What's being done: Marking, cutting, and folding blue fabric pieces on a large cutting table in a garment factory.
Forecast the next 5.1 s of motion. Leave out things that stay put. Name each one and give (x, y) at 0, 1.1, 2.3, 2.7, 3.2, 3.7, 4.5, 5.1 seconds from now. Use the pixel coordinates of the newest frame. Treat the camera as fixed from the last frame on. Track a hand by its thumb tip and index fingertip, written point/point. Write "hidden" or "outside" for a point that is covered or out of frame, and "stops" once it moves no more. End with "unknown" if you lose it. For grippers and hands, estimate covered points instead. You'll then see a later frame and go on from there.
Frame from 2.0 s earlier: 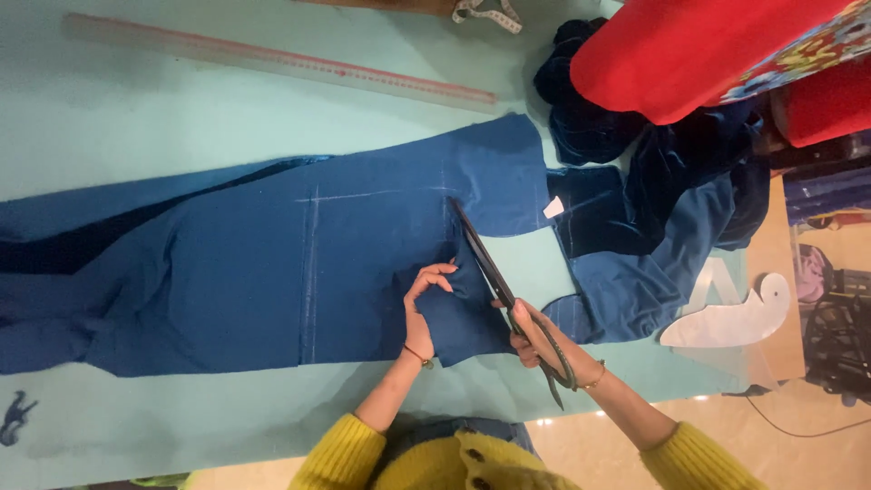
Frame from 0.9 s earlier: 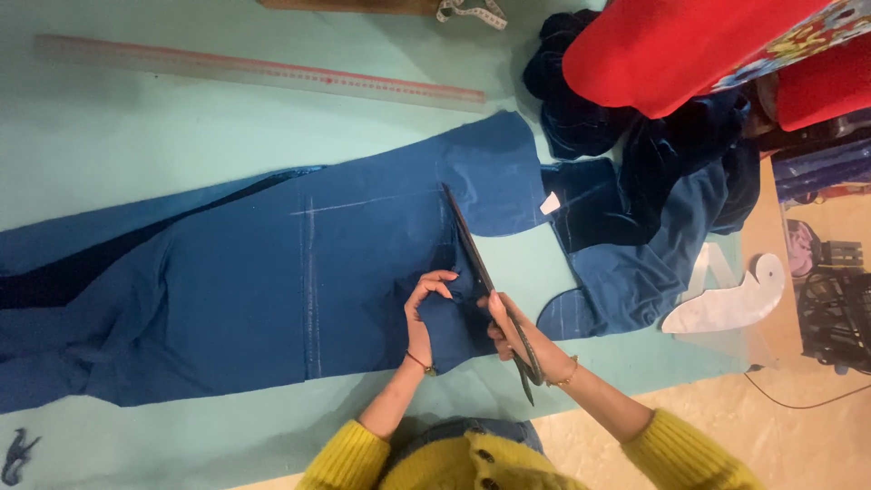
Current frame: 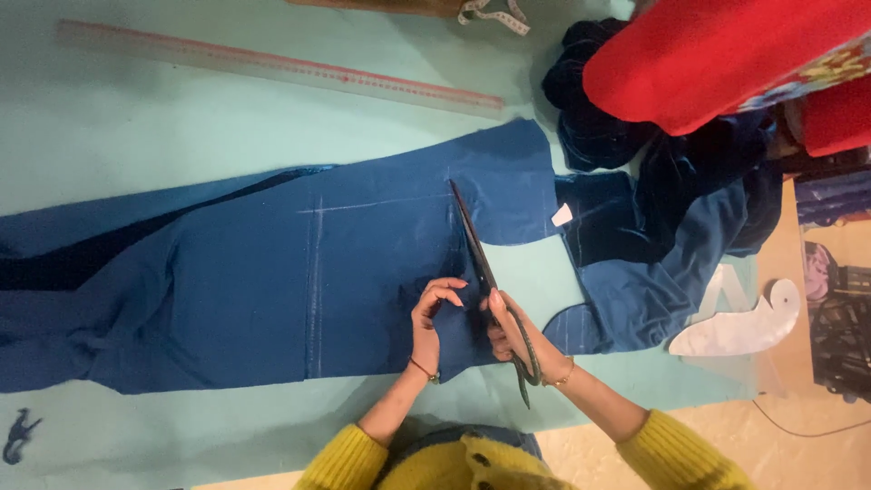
large tailor's scissors: (490, 286) (527, 165) (490, 160) (471, 166) (451, 168) (447, 171) (442, 173) (451, 175)
left hand: (465, 301)/(458, 307) (480, 255)/(480, 218) (467, 247)/(478, 212) stops
right hand: (492, 289)/(479, 311) (525, 185)/(494, 173) (480, 178)/(462, 168) (457, 182)/(450, 167) (434, 187)/(437, 168) (431, 187)/(437, 173) (424, 187)/(432, 173) (442, 184)/(445, 179)

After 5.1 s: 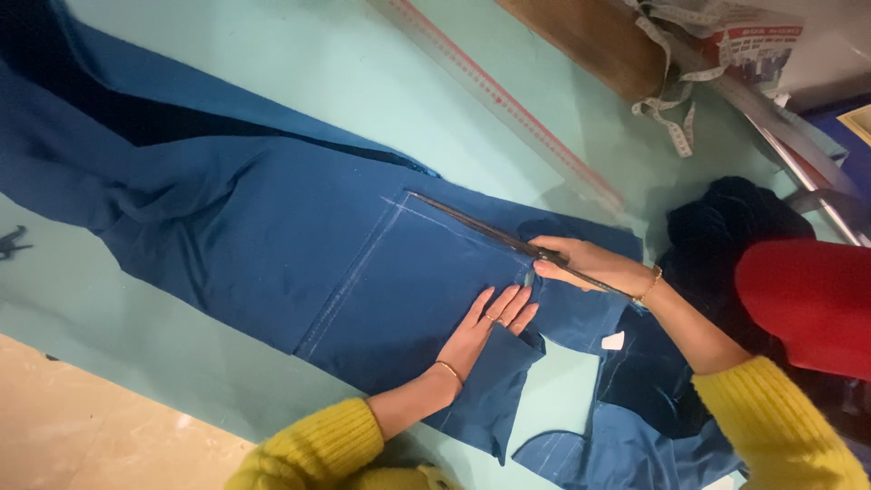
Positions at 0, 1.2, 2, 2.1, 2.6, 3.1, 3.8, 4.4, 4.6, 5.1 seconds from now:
large tailor's scissors: (539, 252) (629, 457) outside outside (591, 478) (539, 354) (549, 333) (598, 455) (598, 466) (597, 458)
blue bodice fabric panel: (422, 316) (429, 310) (436, 314) (426, 345) (402, 386) (412, 369) (402, 363) stops
left hand: (511, 327)/(545, 308) (513, 380)/(528, 346) (479, 456)/(505, 446) outside (465, 387)/(461, 353) (441, 305)/(419, 269) (440, 276)/(423, 241) (536, 425)/(527, 376) (512, 393)/(511, 364) (494, 357)/(494, 365)
right hand: (530, 260)/(527, 247) (610, 470)/(607, 458) outside/(590, 488) outside/(592, 480) outside/(567, 467) (550, 378)/(536, 342) (554, 350)/(536, 317) (621, 485)/(583, 448) outside/(581, 457) (618, 488)/(585, 442)

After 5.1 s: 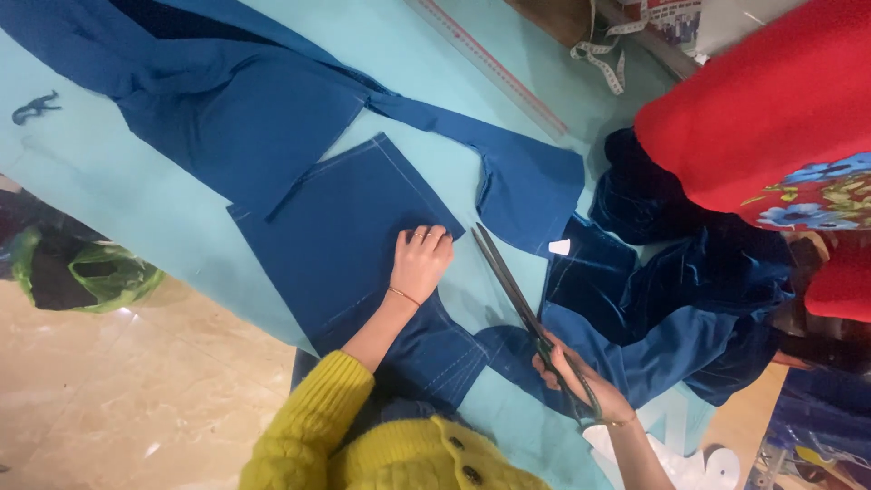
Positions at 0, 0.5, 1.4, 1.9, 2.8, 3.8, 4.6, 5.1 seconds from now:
large tailor's scissors: (535, 331) (517, 293) (511, 281) (490, 255) (476, 239) (462, 227) (454, 215) (540, 277)
right hand: (551, 347)/(527, 324) (524, 305)/(508, 280) (521, 291)/(507, 273) (490, 266)/(485, 246) (471, 247)/(470, 235) (457, 231)/(453, 227) (448, 222)/(449, 237) (536, 295)/(526, 288)

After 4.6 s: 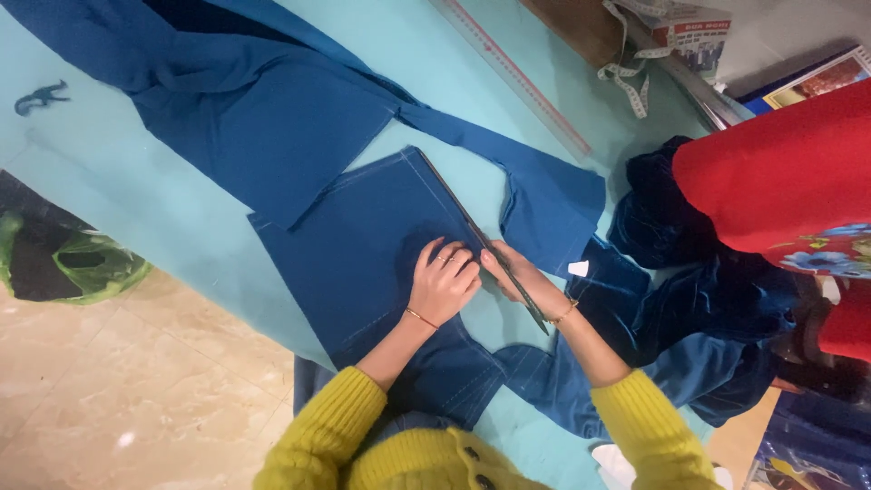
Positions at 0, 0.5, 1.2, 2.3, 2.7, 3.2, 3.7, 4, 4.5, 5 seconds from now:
large tailor's scissors: (483, 241) (565, 306) (618, 333) stops
blue bodice fabric panel: (377, 275) (377, 275) (377, 275) (398, 294) (394, 221) outside stops
thin blue fabric strip: hidden (455, 201) (455, 201) (455, 201) (455, 201) (455, 201) (437, 187) (269, 167) outside hidden
left hand: (471, 267)/(469, 274) (472, 274)/(473, 263) (365, 243)/(347, 216) (345, 196)/(317, 202) (311, 74)/(311, 92) outside (309, 173)/(330, 157) (281, 153)/(297, 172) (60, 108)/(38, 91) outside
right hand: (480, 249)/(475, 261) (564, 327)/(549, 316) (599, 366)/(637, 354) (446, 357)/(464, 352) (470, 248)/(497, 244) (461, 39)/(473, 21) (436, 204)/(432, 202) (265, 150)/(266, 134) (255, 201)/(259, 187) (273, 197)/(277, 184)

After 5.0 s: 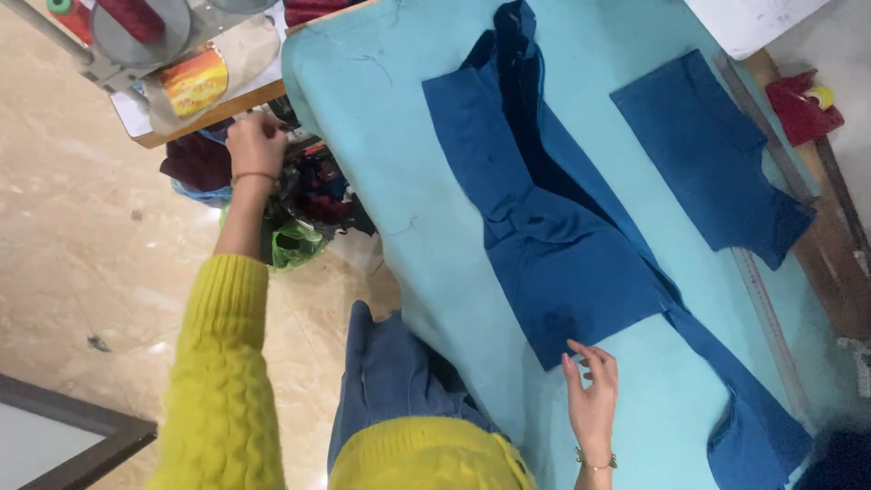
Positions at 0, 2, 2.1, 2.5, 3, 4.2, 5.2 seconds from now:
large tailor's scissors: outside outside outside outside outside outside (804, 379)
large blue velvet fabric: (565, 259) (556, 299) (583, 289) (531, 263) (724, 422) (714, 423) (655, 351)
right hand: (568, 358)/(568, 343) outside outside outside outside outside outside

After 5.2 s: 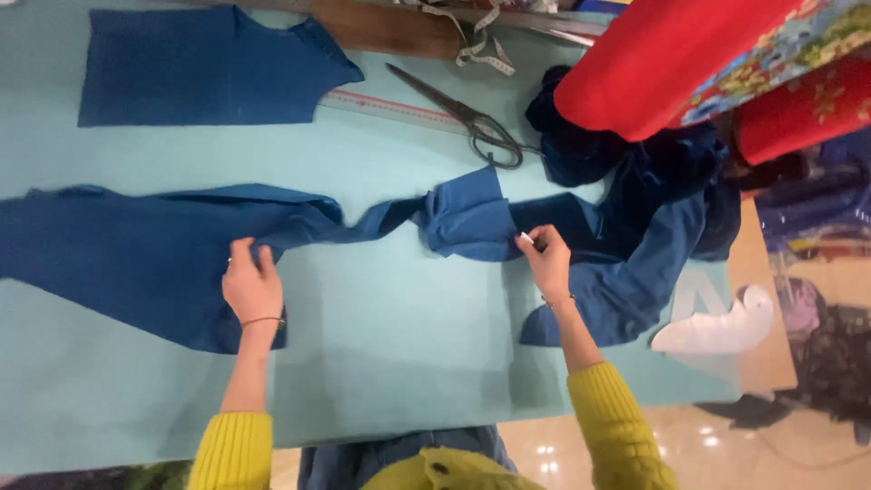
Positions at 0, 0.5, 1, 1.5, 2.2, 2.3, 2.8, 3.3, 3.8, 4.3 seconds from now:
large blue velvet fabric: (388, 220) (392, 233) (330, 191) (384, 206) (398, 291) (395, 298) (370, 173) (597, 53) (351, 207) (394, 219)
white tailor's chalk: (527, 238) (551, 323) (610, 323) (608, 325) (608, 325) (608, 325) (608, 325) (608, 325) hidden hidden
left hand: (265, 248)/(253, 241) (16, 191)/(31, 178) (119, 188)/(111, 167) (369, 219)/(360, 215) (135, 415)/(137, 403) (106, 429)/(120, 403) (3, 118)/(16, 94) outside (79, 287)/(110, 248) (161, 306)/(131, 306)
right hand: (518, 240)/(530, 240) (548, 318)/(561, 316) (625, 315)/(639, 312) (565, 209)/(566, 197) (620, 365)/(595, 314) (644, 363)/(623, 314) (651, 208)/(660, 171) (715, 148)/(742, 113) (644, 335)/(652, 313) (598, 395)/(604, 364)

